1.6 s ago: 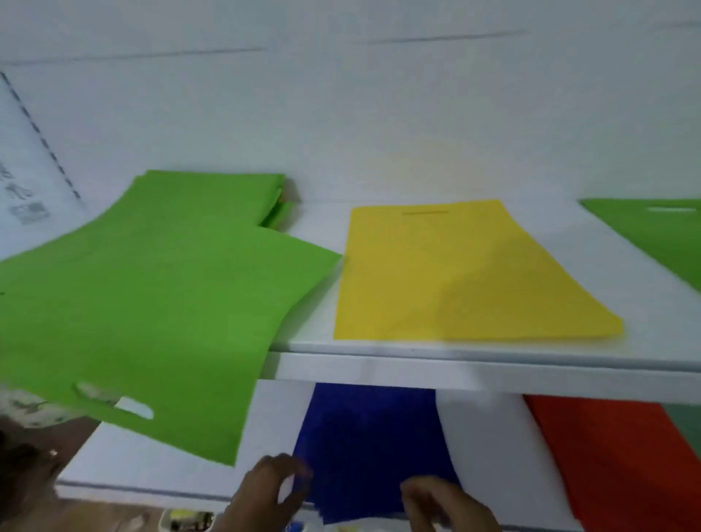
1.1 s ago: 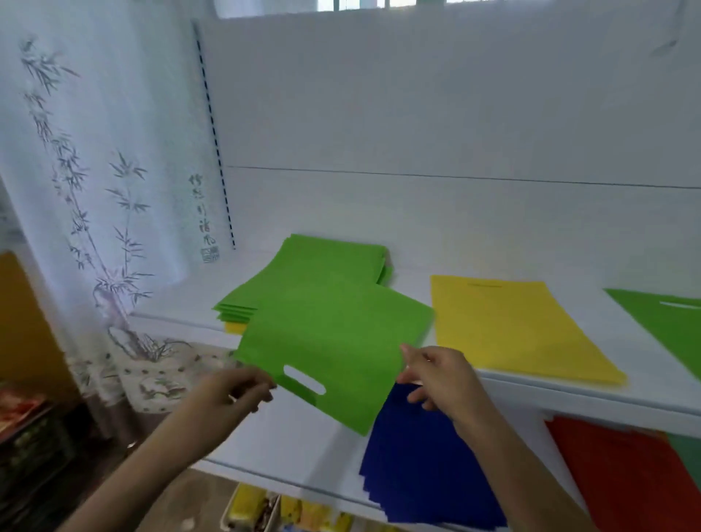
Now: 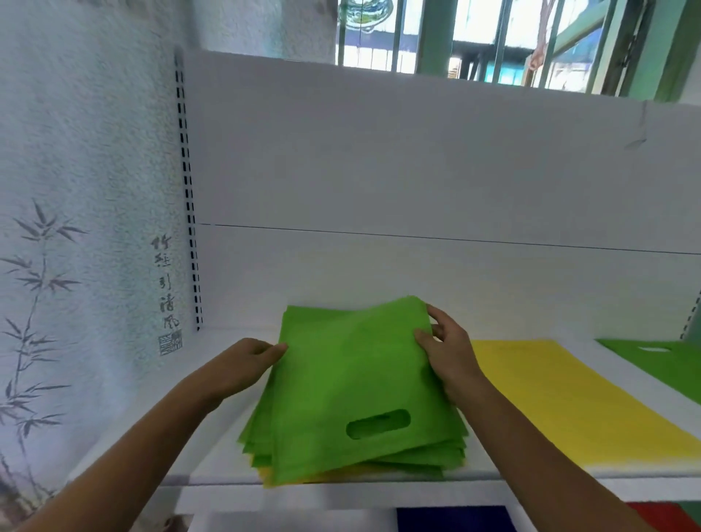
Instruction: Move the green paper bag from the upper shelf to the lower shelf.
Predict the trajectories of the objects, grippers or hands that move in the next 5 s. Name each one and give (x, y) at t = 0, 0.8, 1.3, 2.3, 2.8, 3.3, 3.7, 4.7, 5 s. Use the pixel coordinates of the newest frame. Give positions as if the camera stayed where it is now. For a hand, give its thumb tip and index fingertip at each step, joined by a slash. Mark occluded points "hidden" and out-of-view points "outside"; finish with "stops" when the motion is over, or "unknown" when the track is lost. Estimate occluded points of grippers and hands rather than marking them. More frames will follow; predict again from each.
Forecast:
bunch of green bags: (356, 386) (387, 401) (397, 384) (377, 391) (366, 418) (391, 365) (523, 390) outside outside
left hand: (286, 344)/(286, 359) (319, 371)/(299, 367) (339, 357)/(323, 339) (293, 339)/(298, 339) (311, 321)/(320, 334) (371, 320)/(377, 310) (536, 346)/(535, 350) outside (690, 357)/(663, 346)
right hand: (419, 331)/(420, 306) (430, 369)/(441, 380) (443, 343)/(438, 334) (433, 364)/(435, 358) (413, 365)/(417, 368) (466, 358)/(460, 355) (651, 428)/(631, 417) outside outside

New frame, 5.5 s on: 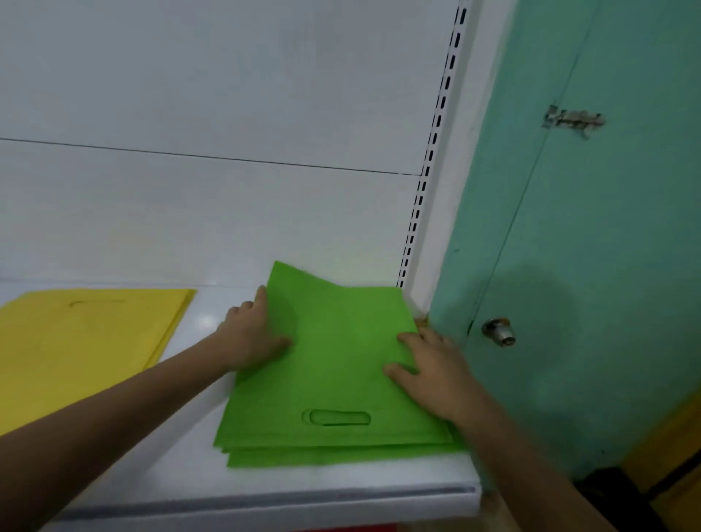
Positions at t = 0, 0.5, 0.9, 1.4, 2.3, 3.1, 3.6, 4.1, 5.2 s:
bunch of green bags: (337, 367) (337, 343) (337, 343) (337, 343) (337, 343) (337, 343) (337, 343) (337, 343) hidden
bunch of green bags: outside outside outside outside outside outside outside (32, 478) (361, 348)
left hand: (290, 339)/(261, 283) (54, 357)/(73, 338) outside outside outside outside unknown
right hand: (383, 364)/(397, 333) (197, 370)/(199, 348) outside outside outside outside outside unknown

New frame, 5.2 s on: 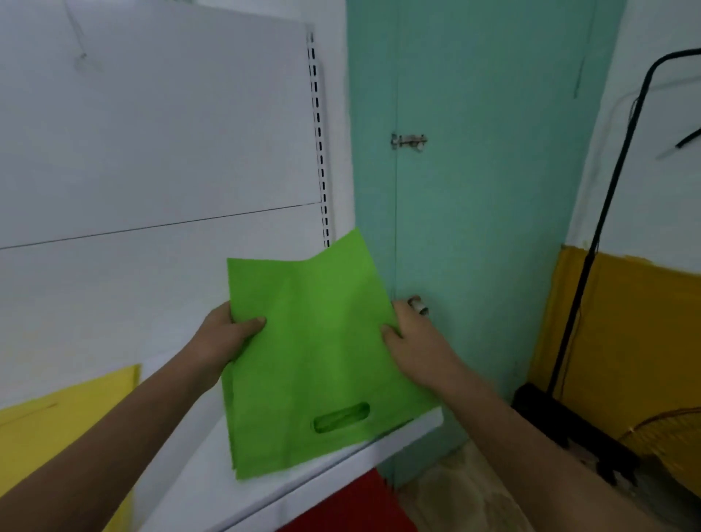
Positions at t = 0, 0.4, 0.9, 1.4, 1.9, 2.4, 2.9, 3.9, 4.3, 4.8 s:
bunch of green bags: (318, 356) (292, 376) (301, 338) stops
bunch of green bags: outside outside outside outside hidden outside hidden outside outside (373, 427)
left hand: (264, 322)/(262, 311) (256, 352)/(219, 327) (120, 431)/(144, 423) unknown
right hand: (385, 326)/(387, 319) (360, 347)/(361, 319) (237, 416)/(230, 414) outside outside outside unknown

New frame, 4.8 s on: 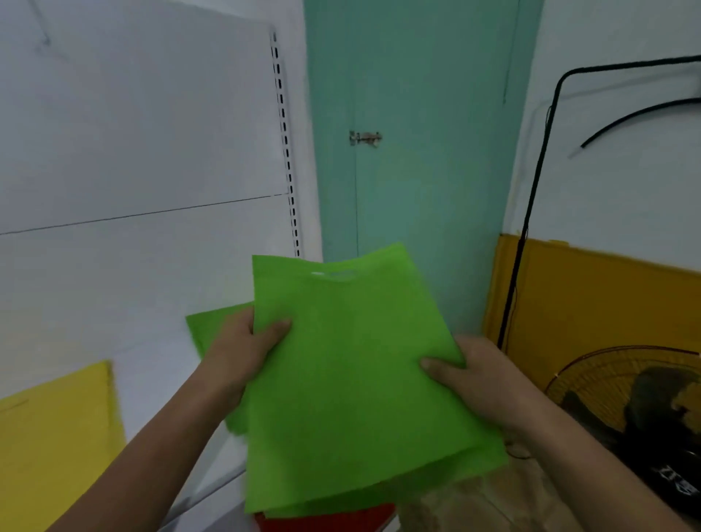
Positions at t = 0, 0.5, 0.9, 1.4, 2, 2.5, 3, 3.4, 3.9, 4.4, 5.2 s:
bunch of green bags: (356, 378) (292, 357) (294, 364) (279, 337) (279, 337) (279, 337) (279, 337) (279, 337) (279, 337) (279, 337) hidden
bunch of green bags: outside outside outside outside outside outside outside outside outside outside (309, 361)
left hand: (286, 320)/(294, 315) (235, 335)/(222, 333) (228, 347)/(195, 322) outside unknown
right hand: (421, 359)/(414, 359) (336, 324)/(335, 314) (338, 328)/(328, 300) outside unknown

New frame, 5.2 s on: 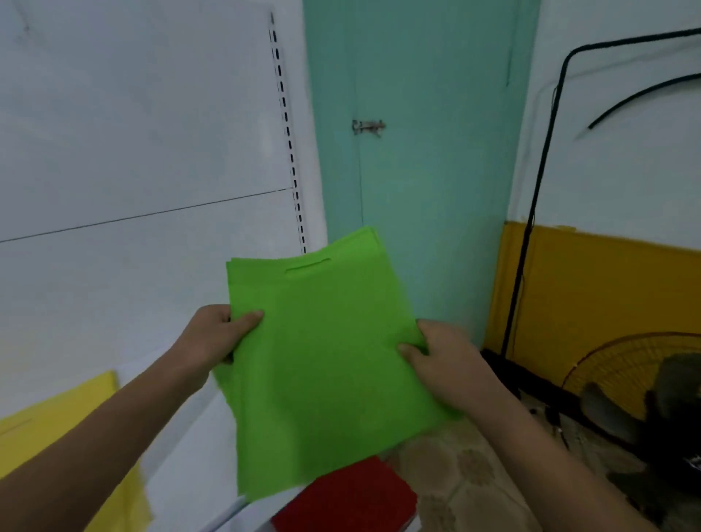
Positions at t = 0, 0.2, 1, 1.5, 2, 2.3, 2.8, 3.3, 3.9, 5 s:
bunch of green bags: (323, 362) (308, 362) (278, 352) (278, 352) (278, 352) (278, 352) (278, 352) (278, 352) hidden hidden
bunch of green bags: outside outside outside outside outside outside hidden hidden outside (295, 364)
left hand: (261, 312)/(261, 327) (255, 317)/(252, 328) (124, 415)/(136, 400) unknown
right hand: (398, 342)/(402, 341) (380, 312)/(383, 307) (288, 374)/(273, 366) unknown

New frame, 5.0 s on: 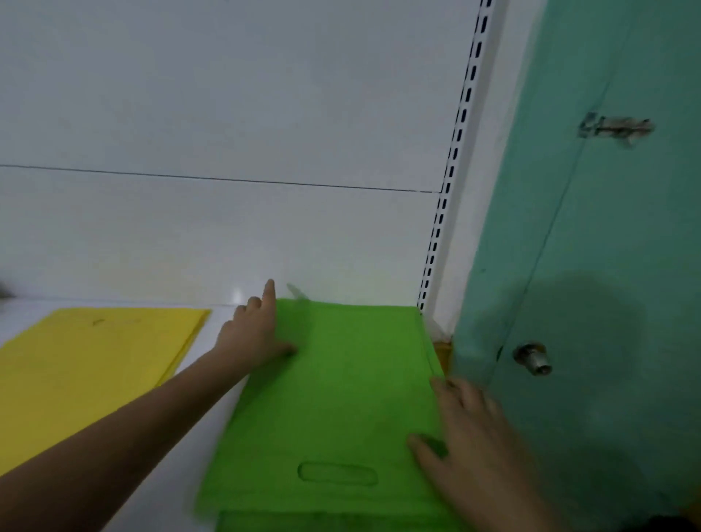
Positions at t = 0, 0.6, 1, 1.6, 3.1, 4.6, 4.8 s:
bunch of green bags: (340, 406) (308, 385) stops
left hand: (296, 345)/(268, 286) outside outside outside outside outside outside
right hand: (403, 425)/(425, 364) outside outside outside outside outside outside

